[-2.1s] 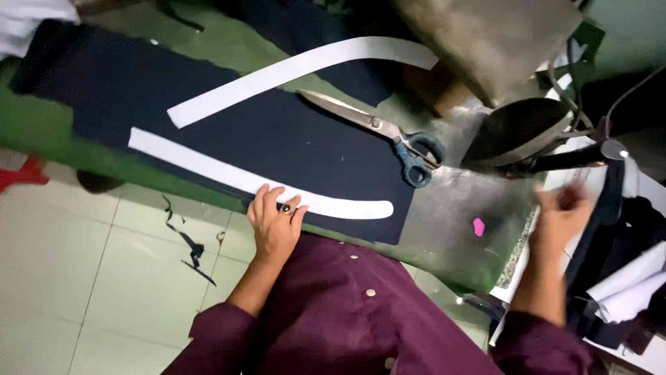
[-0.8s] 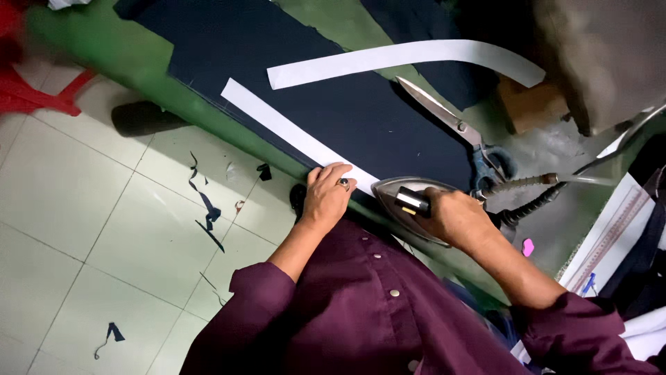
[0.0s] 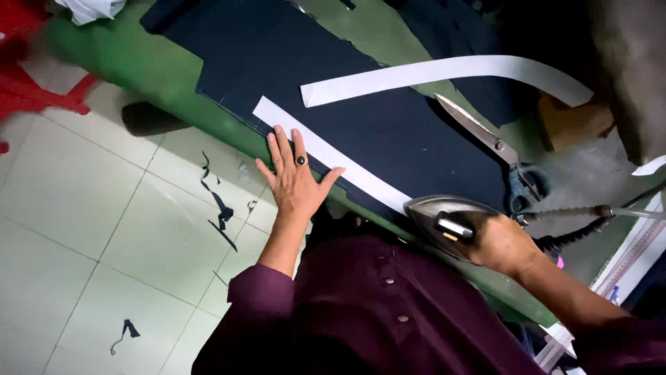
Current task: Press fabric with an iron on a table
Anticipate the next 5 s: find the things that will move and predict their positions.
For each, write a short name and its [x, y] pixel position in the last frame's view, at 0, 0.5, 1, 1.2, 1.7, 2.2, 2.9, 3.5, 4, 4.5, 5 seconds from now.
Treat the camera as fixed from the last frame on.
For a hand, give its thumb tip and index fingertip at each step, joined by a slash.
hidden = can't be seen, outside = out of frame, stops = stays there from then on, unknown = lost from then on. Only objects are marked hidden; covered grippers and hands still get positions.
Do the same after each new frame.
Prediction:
left hand: [340, 170]/[295, 130] [343, 169]/[292, 130] [265, 112]/[238, 83] [280, 110]/[255, 80] [297, 123]/[243, 74] [297, 121]/[241, 74] [297, 126]/[242, 75] [296, 124]/[244, 73] [297, 124]/[242, 74] [297, 127]/[244, 75] [391, 189]/[361, 158]
right hand: [453, 243]/[467, 234] [456, 243]/[460, 226] [459, 246]/[467, 227] [463, 244]/[464, 225] [462, 244]/[452, 219] [457, 240]/[456, 221] [454, 241]/[458, 223] [450, 239]/[460, 224] [453, 240]/[462, 226] [450, 240]/[455, 224] [455, 242]/[462, 228]

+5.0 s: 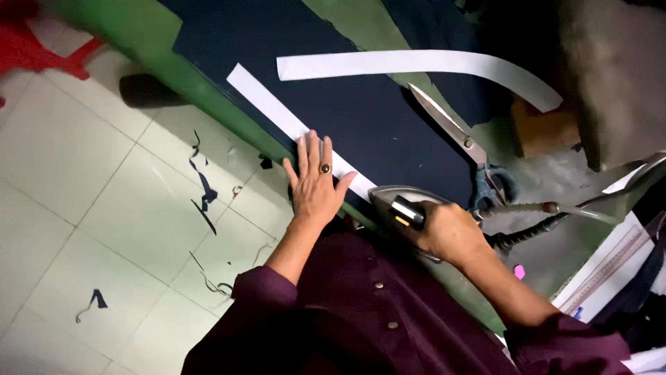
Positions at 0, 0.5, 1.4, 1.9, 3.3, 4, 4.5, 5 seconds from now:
left hand: [355, 174]/[328, 139] [362, 179]/[328, 142] [353, 183]/[323, 140] [348, 186]/[318, 140] [342, 172]/[324, 125] stops

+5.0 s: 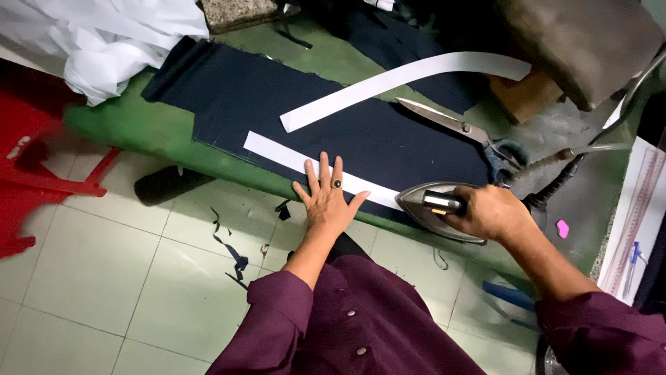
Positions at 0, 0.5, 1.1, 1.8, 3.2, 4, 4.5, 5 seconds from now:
left hand: [367, 193]/[337, 159] [366, 192]/[337, 158] [366, 193]/[337, 159] [366, 193]/[337, 159] [369, 196]/[340, 160] [394, 195]/[375, 164] [390, 198]/[380, 162] [379, 195]/[378, 161]

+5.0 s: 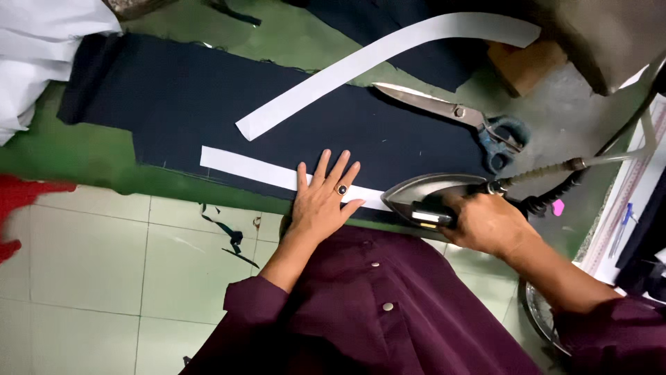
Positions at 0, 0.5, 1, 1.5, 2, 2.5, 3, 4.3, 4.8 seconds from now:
steam iron with black handle: [442, 202] [452, 203] [452, 203] [452, 203] [452, 203] [452, 203] [452, 203] [489, 233] [485, 230]
right hand: [442, 231]/[453, 215] [487, 175]/[458, 181] [496, 263]/[501, 275] [451, 236]/[465, 230] [452, 233]/[466, 228] [453, 234]/[465, 230] [467, 264]/[474, 255] [497, 234]/[517, 245] [493, 240]/[510, 240]

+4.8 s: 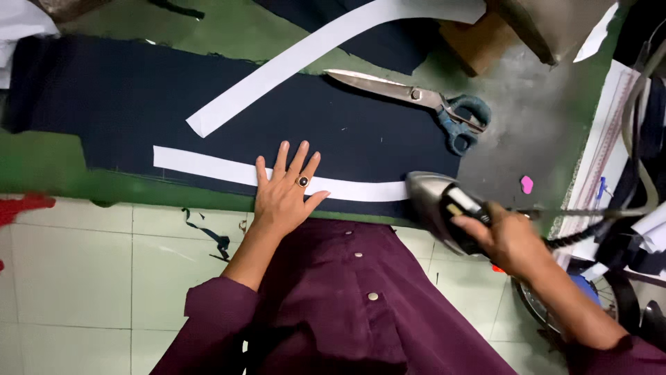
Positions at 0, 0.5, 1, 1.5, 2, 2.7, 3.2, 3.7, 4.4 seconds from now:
steam iron with black handle: [456, 214] [410, 216] [411, 217] [412, 216] [410, 214] [429, 207] stops
right hand: [457, 221]/[476, 221] [390, 249]/[418, 229] [393, 249]/[417, 230] [392, 249]/[417, 229] [396, 249]/[420, 226] [433, 240]/[446, 223] [441, 239]/[446, 221] stops

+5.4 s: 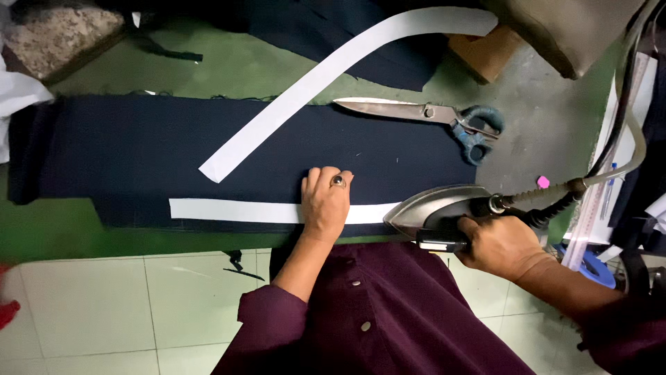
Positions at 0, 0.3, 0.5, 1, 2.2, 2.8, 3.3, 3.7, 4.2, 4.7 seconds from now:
left hand: [353, 177]/[349, 177] [320, 217]/[319, 216] [277, 289]/[254, 306] [306, 234]/[298, 222] [316, 223]/[259, 202] stops

